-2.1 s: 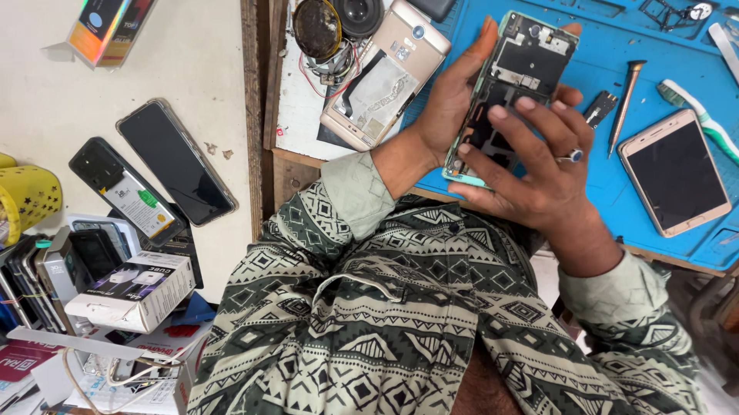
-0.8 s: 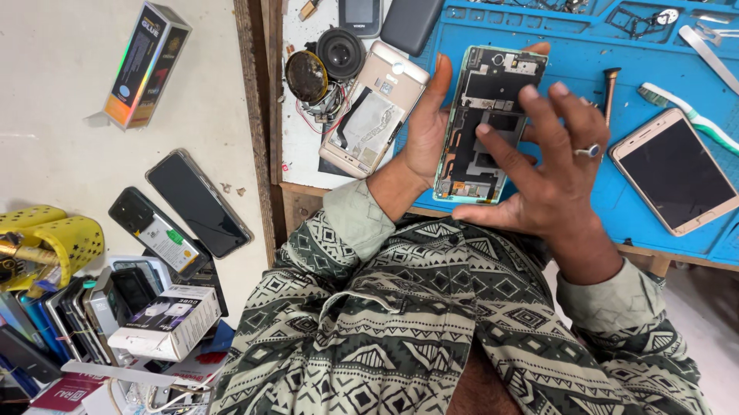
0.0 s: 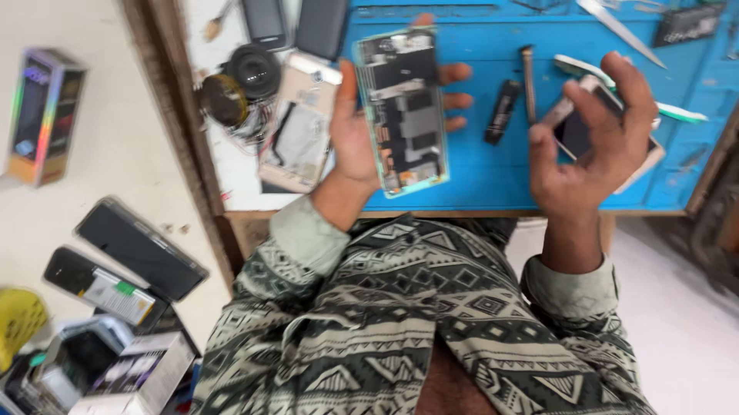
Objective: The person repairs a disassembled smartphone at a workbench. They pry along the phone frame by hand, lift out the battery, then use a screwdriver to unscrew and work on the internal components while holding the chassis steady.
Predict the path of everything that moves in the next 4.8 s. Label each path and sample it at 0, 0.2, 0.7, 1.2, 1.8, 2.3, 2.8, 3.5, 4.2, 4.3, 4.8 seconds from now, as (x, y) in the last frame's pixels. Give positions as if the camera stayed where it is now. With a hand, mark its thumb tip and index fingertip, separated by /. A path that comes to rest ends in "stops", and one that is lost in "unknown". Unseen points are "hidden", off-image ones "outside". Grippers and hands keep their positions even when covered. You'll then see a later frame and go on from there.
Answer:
opened smartphone with mint green frame: (404, 111) (393, 105) (388, 100) (372, 91) (394, 92) (398, 86) (411, 76) (398, 83) (416, 126) (416, 126) (442, 118)
small black phone speaker module: (501, 112) (501, 112) (501, 112) (513, 105) (546, 83) (539, 96) (564, 109) (533, 127) (489, 131) (485, 128) (494, 121)
left hand: (339, 59)/(426, 27) (334, 68)/(403, 32) (322, 70)/(406, 32) (313, 83)/(379, 29) (347, 77)/(400, 33) (415, 89)/(387, 33) (426, 115)/(394, 37) (391, 98)/(377, 35) (411, 177)/(384, 70) (407, 185)/(398, 80) (423, 163)/(423, 79)
right hand: (533, 123)/(570, 84) (583, 124)/(634, 96) (479, 151)/(524, 117) (525, 123)/(527, 113) (537, 100)/(546, 100) (534, 112)/(564, 81) (574, 115)/(610, 84) (546, 139)/(558, 85) (487, 139)/(502, 96) (488, 135)/(499, 91) (494, 128)/(510, 84)

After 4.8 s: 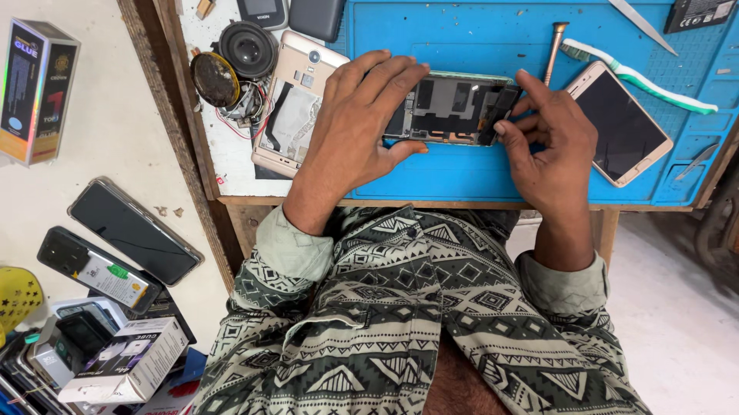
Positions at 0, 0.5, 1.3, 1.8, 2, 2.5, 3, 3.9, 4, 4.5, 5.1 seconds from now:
opened smartphone with mint green frame: (445, 107) (437, 106) (431, 107) (438, 104) (440, 104) (439, 106) (438, 97) (437, 82) (438, 85) (437, 94) (440, 92)
small black phone speaker module: (499, 113) (494, 111) (490, 110) (493, 110) (493, 110) (492, 110) (488, 103) (487, 88) (489, 91) (495, 95) (498, 94)
left hand: (424, 154)/(427, 66) (429, 158)/(444, 81) (438, 149)/(459, 79) (450, 133)/(496, 98) (455, 141)/(490, 102) (469, 147)/(499, 94) (467, 143)/(494, 92) (470, 129)/(494, 73) (470, 129)/(496, 73) (471, 143)/(491, 86) (472, 136)/(492, 71)
right hand: (500, 120)/(519, 73) (481, 151)/(512, 82) (481, 155)/(507, 80) (497, 148)/(505, 100) (496, 138)/(509, 100) (502, 138)/(504, 101) (484, 127)/(501, 87) (487, 114)/(500, 74) (485, 111)/(500, 74) (488, 124)/(508, 76) (507, 125)/(507, 111)

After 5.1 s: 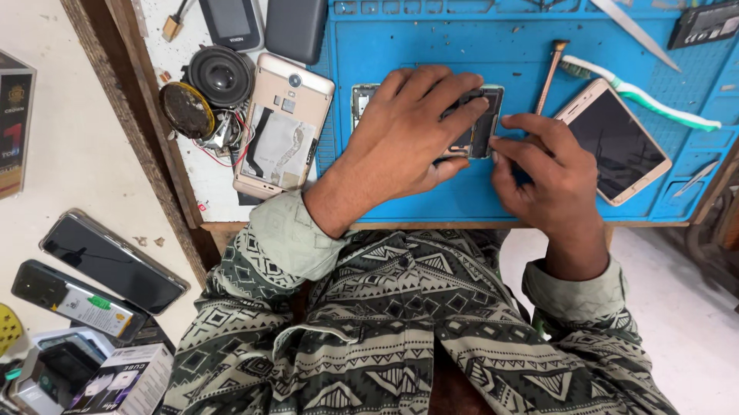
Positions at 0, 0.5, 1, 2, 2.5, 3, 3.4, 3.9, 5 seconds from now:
opened smartphone with mint green frame: (426, 121) (426, 122) (426, 121) (420, 125) (410, 128) stops
copper precision screwdriver: (547, 83) (547, 83) (547, 83) (512, 77) (572, 82) (498, 48) (495, 36) (552, 27) (533, 56)
left hand: (460, 163)/(478, 101) (463, 166)/(480, 103) (462, 167)/(481, 105) (454, 173)/(475, 116) (428, 64)/(409, 17) (357, 17)/outside (383, 26)/outside (449, 87)/(441, 43) (445, 79)/(442, 66)
right hand: (496, 152)/(495, 139) (487, 163)/(480, 156) (486, 152)/(480, 143) (505, 106)/(517, 59) (549, 86)/(552, 59) (472, 40)/(486, 36) (471, 31)/(484, 27) (544, 30)/(554, 22) (504, 59)/(531, 43)

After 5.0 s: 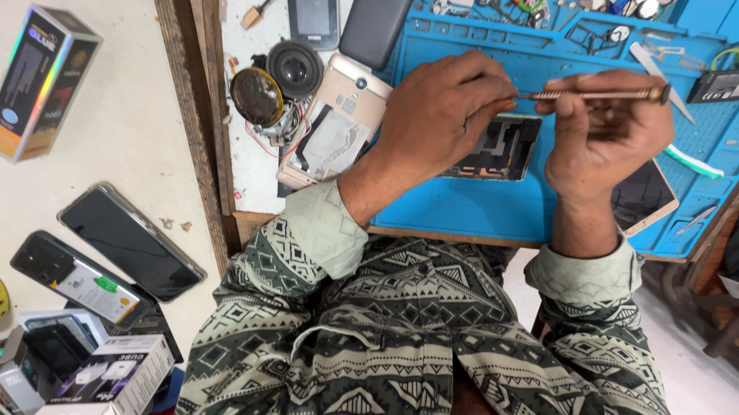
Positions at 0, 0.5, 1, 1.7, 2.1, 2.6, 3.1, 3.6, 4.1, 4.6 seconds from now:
copper precision screwdriver: (592, 96) (622, 119) (611, 130) (587, 125) (578, 122) (586, 116) (579, 121) (576, 113) (563, 120) (579, 114)
left hand: (509, 106)/(509, 93) (515, 135)/(531, 83) (502, 202)/(526, 142) (503, 225)/(527, 137) (505, 231)/(524, 135) (502, 232)/(524, 139) stops
right hand: (566, 95)/(587, 85) (593, 115)/(643, 99) (586, 121)/(602, 120) (548, 122)/(628, 124) (529, 132)/(609, 123) (535, 125)/(631, 110) (545, 125)/(623, 110) (553, 118)/(617, 105) (530, 129)/(590, 128) (544, 112)/(619, 105)

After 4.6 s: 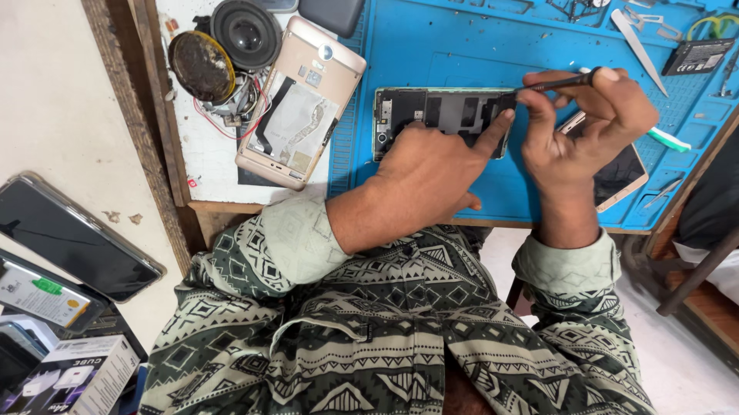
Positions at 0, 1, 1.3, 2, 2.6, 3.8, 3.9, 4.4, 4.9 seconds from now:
copper precision screwdriver: (559, 84) (557, 89) (556, 91) (554, 89) (579, 79) (560, 16) (569, 15) (571, 21) (582, 29)
left hand: (474, 210)/(506, 110) (475, 210)/(507, 111) (476, 208)/(507, 109) (474, 207)/(504, 111) (468, 212)/(510, 118) (467, 41)/outside (469, 62)/(490, 16) (495, 85)/(495, 53) (489, 74)/(484, 57)
right hand: (523, 83)/(601, 74) (522, 90)/(593, 82) (519, 98)/(592, 89) (521, 89)/(589, 86) (539, 76)/(628, 69) (519, 27)/(614, 1) (543, 25)/outside (556, 20)/outside (547, 34)/(652, 14)

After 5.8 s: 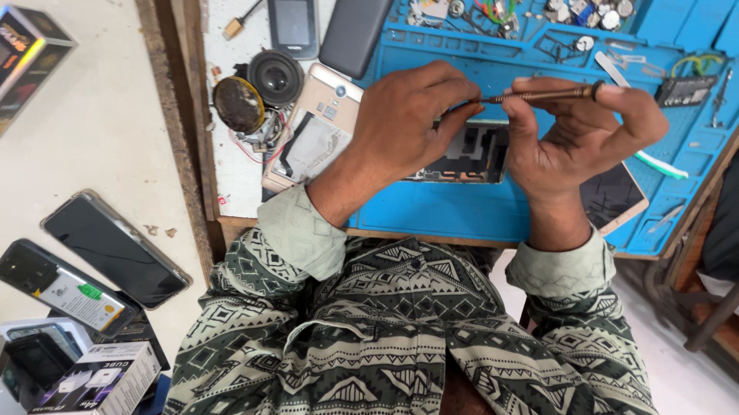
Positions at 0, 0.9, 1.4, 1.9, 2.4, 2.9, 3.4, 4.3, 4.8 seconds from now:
copper precision screwdriver: (540, 96) (541, 167) (537, 165) (528, 161) (529, 154) (531, 154) (536, 157) (521, 139) (516, 141)
left hand: (480, 111)/(477, 95) (472, 192)/(506, 123) (474, 193)/(508, 118) (471, 196)/(519, 109) (470, 191)/(512, 97) (470, 194)/(503, 106) (470, 195)/(505, 104) (469, 188)/(501, 96) (469, 185)/(501, 97)
right hand: (506, 97)/(602, 87) (512, 165)/(570, 175) (507, 164)/(564, 176) (496, 166)/(554, 159) (491, 170)/(555, 155) (491, 168)/(562, 158) (497, 164)/(561, 157) (490, 137)/(548, 128) (499, 139)/(538, 137)

